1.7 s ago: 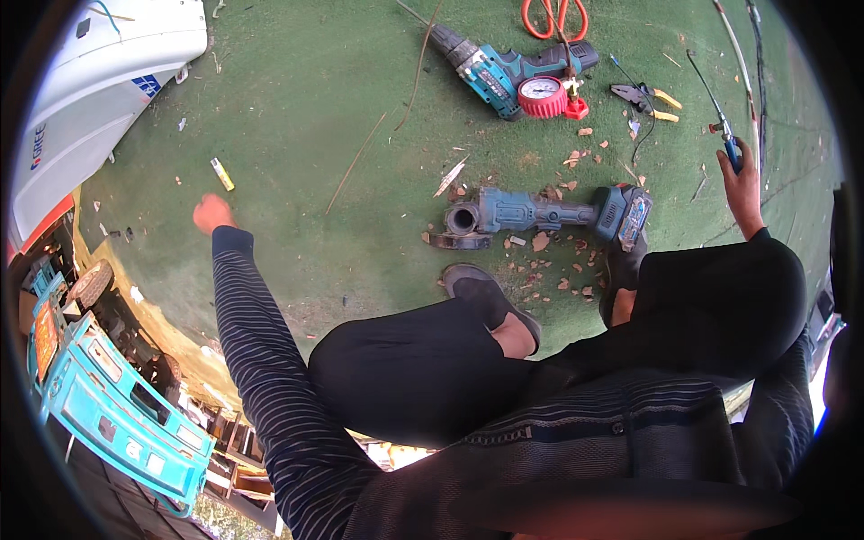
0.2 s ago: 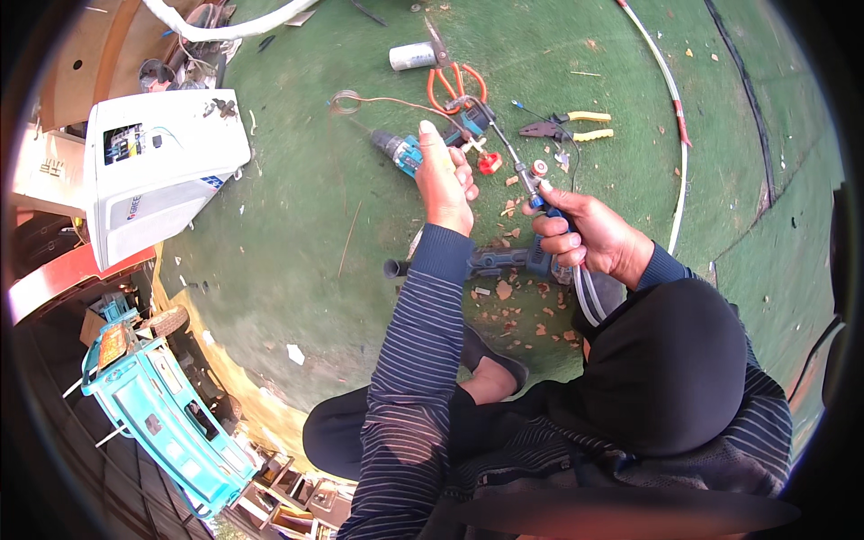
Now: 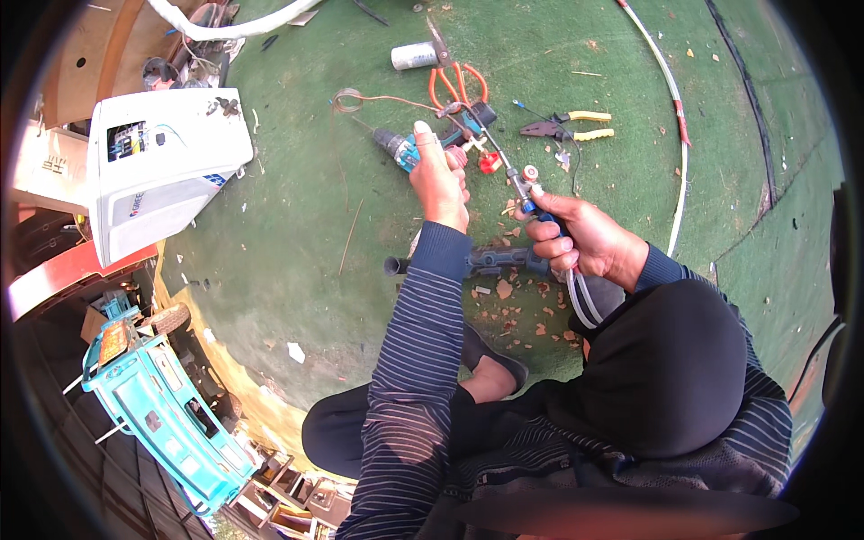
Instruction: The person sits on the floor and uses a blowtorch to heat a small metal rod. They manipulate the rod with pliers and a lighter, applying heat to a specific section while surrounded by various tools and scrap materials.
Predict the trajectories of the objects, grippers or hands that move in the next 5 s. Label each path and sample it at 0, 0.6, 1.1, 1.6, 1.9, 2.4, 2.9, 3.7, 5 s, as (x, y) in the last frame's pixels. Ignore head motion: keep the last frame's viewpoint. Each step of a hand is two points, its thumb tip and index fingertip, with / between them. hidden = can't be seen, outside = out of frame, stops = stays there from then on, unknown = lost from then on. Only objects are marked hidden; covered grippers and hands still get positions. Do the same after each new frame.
gas torch with blue handle: (517, 182) (504, 184) (506, 187) (511, 188) (528, 157) (556, 133) (561, 130) (568, 131) (569, 127)
yellow lighter: hidden (430, 160) (430, 155) (431, 155) (452, 166) (531, 146) (548, 140) (560, 137) (561, 136)
left hand: (415, 127)/(449, 162) (418, 147)/(444, 163) (410, 139)/(443, 158) (415, 140)/(448, 159) (464, 160)/(483, 178) (564, 144)/(550, 137) (568, 136)/(554, 125) (578, 135)/(561, 120) (576, 136)/(560, 116)
right hand: (537, 195)/(524, 216) (520, 192)/(507, 212) (521, 177)/(502, 217) (530, 164)/(506, 217) (544, 143)/(518, 183) (555, 154)/(559, 168) (557, 157)/(563, 173) (567, 151)/(574, 172) (565, 153)/(569, 169)

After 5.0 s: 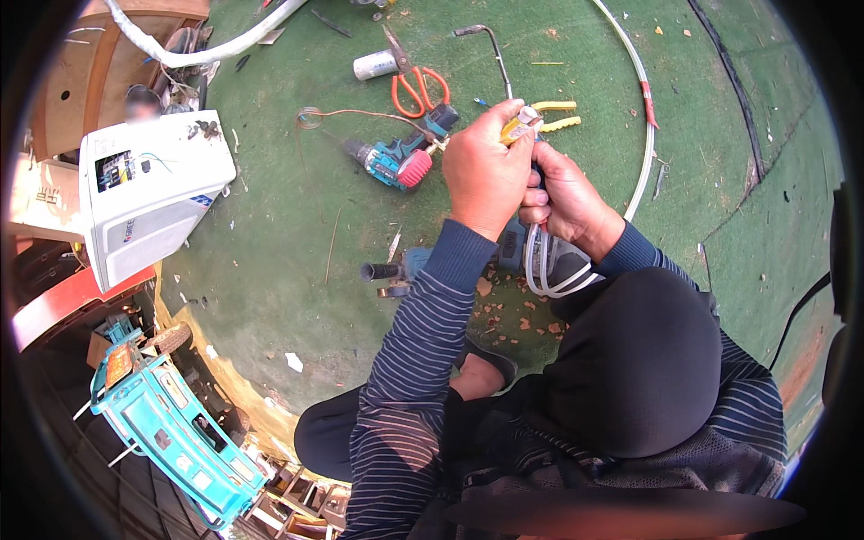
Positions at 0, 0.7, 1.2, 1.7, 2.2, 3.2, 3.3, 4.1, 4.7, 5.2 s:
gas torch with blue handle: (524, 120) (519, 110) (540, 106) (493, 157) (463, 171) (454, 176) stops
yellow lighter: (516, 130) (520, 125) (259, 220) (341, 259) (313, 296) (357, 207) (358, 207) (359, 201) stops
thin copper brazing rod: (332, 247) (332, 247) (332, 247) (332, 247) (314, 260) (381, 164) (382, 163) (386, 158) stops
left hand: (531, 129)/(514, 110) (529, 128)/(512, 103) (281, 208)/(280, 209) (340, 269)/(334, 270) (320, 303)/(315, 308) (382, 206)/(377, 218) (382, 206)/(378, 218) (385, 199)/(379, 213) stops
right hand: (523, 146)/(527, 162) (526, 141)/(527, 159) (549, 112)/(526, 123) (496, 171)/(487, 184) (465, 187)/(461, 198) (453, 193)/(451, 204) stops

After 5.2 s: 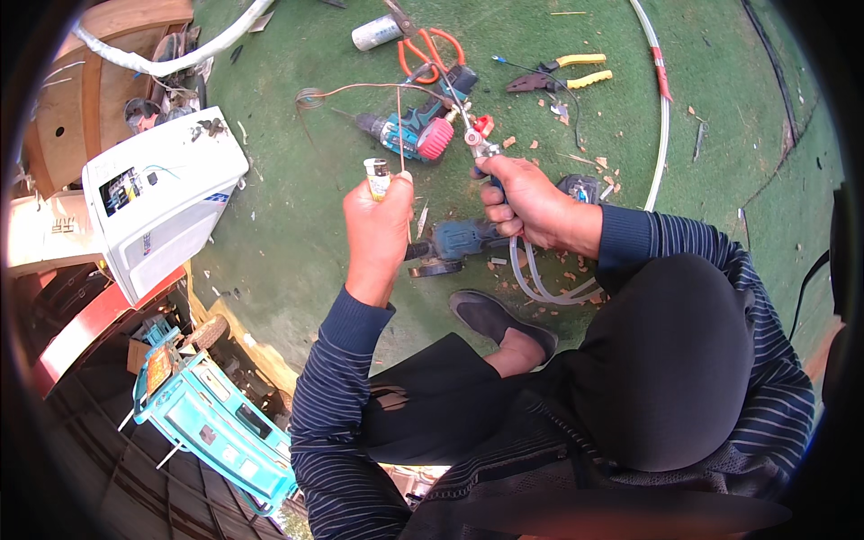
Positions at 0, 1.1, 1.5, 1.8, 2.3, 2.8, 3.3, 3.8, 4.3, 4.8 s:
left hand: (406, 173)/(399, 190) (420, 179)/(415, 199) (417, 179)/(414, 200) (416, 174)/(413, 195) (408, 165)/(402, 183) stops

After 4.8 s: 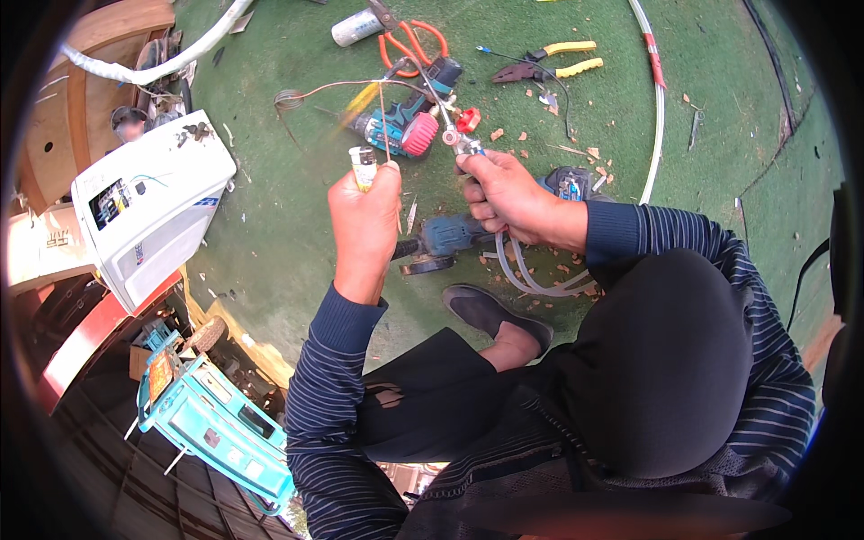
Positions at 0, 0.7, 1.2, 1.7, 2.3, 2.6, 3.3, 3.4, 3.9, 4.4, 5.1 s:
gas torch with blue handle: (462, 143) (463, 142) (463, 141) (463, 140) (463, 140) (463, 141) (464, 138) (464, 139) (465, 138) (469, 133) (552, 17)
yellow lighter: (363, 167) (361, 167) (356, 165) (363, 171) (364, 164) (363, 164) (361, 160) (361, 160) (360, 156) (360, 163) (375, 236)
thin copper brazing rod: (385, 124) (383, 123) (380, 121) (384, 125) (386, 123) (385, 122) (383, 120) (383, 119) (383, 118) (382, 122) (424, 170)
left hand: (392, 162)/(387, 181) (390, 163)/(386, 180) (386, 159)/(382, 178) (391, 167)/(387, 186) (392, 160)/(387, 178) (391, 160)/(387, 177) (390, 154)/(385, 175) (390, 154)/(385, 175) (390, 152)/(386, 171) (387, 160)/(383, 179) (406, 230)/(410, 240)
right hand: (462, 163)/(464, 175) (462, 162)/(468, 173) (463, 161)/(466, 172) (463, 161)/(467, 172) (462, 161)/(470, 173) (462, 161)/(469, 173) (461, 159)/(469, 171) (461, 159)/(469, 171) (461, 160)/(467, 171) (468, 154)/(470, 165) (564, 15)/(542, 41)

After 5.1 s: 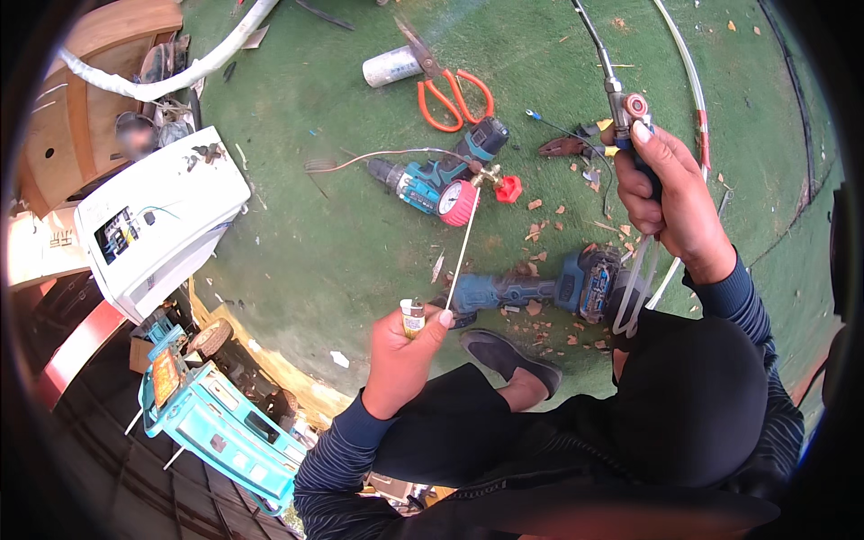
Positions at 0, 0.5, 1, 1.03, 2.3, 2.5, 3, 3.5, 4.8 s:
gas torch with blue handle: (625, 119) (654, 81) (657, 64) (663, 55) (134, 281) (252, 271) (350, 165) (345, 178) (348, 176)
yellow lighter: (413, 317) (510, 278) (366, 364) (342, 370) (346, 288) (380, 244) (422, 219) stops
thin copper brazing rod: (463, 251) (539, 202) (388, 277) (358, 282) (339, 300) (364, 264) (386, 229) (382, 227) (387, 222)
left hand: (444, 314)/(447, 322) (541, 266)/(542, 271) (396, 347)/(396, 351) (370, 353)/(372, 356) (361, 303)/(363, 310) (391, 260)/(391, 265) (426, 236)/(431, 231) stops
right hand: (640, 122)/(609, 143) (660, 92)/(635, 100) (662, 75)/(633, 80) (669, 66)/(639, 72) (164, 296)/(147, 257) (247, 309)/(242, 298) (333, 180)/(336, 151) (329, 195)/(328, 171) (330, 192)/(340, 170)

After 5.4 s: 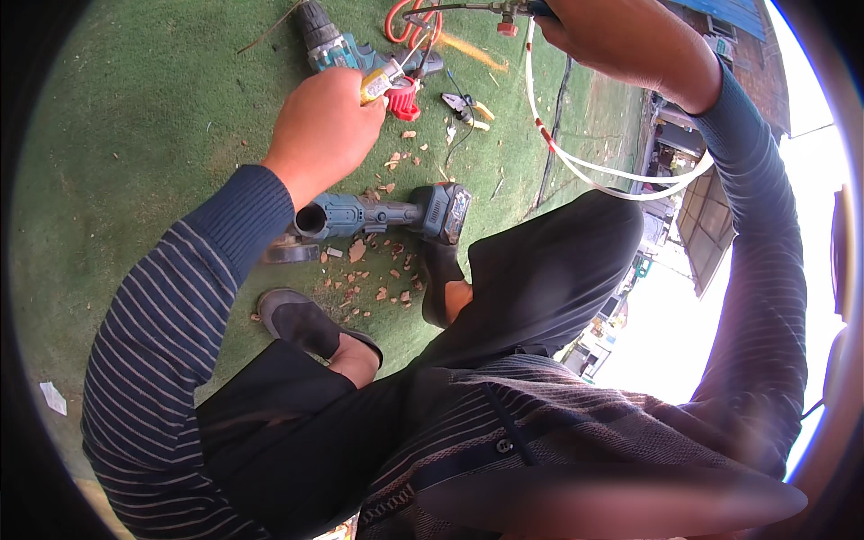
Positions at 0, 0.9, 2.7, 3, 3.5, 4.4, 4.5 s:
gas torch with blue handle: (518, 8) (515, 7) (634, 116) (606, 135) (577, 148) (510, 99) (489, 93)
yellow lighter: (382, 75) (386, 76) (224, 124) (353, 107) (339, 81) (402, 13) outside
thin copper brazing rod: (413, 51) (415, 52) (206, 97) (174, 175) (174, 175) hidden hidden
red pressure gauge with coiled copper tube: (400, 94) (400, 94) (400, 94) (400, 94) (384, 93) (454, 45) (460, 20)
right hand: (554, 14)/(576, 24) (556, 10)/(576, 20) (627, 119)/(628, 125) (596, 133)/(595, 135) (589, 146)/(561, 143) (503, 117)/(516, 101) (482, 113)/(499, 97)

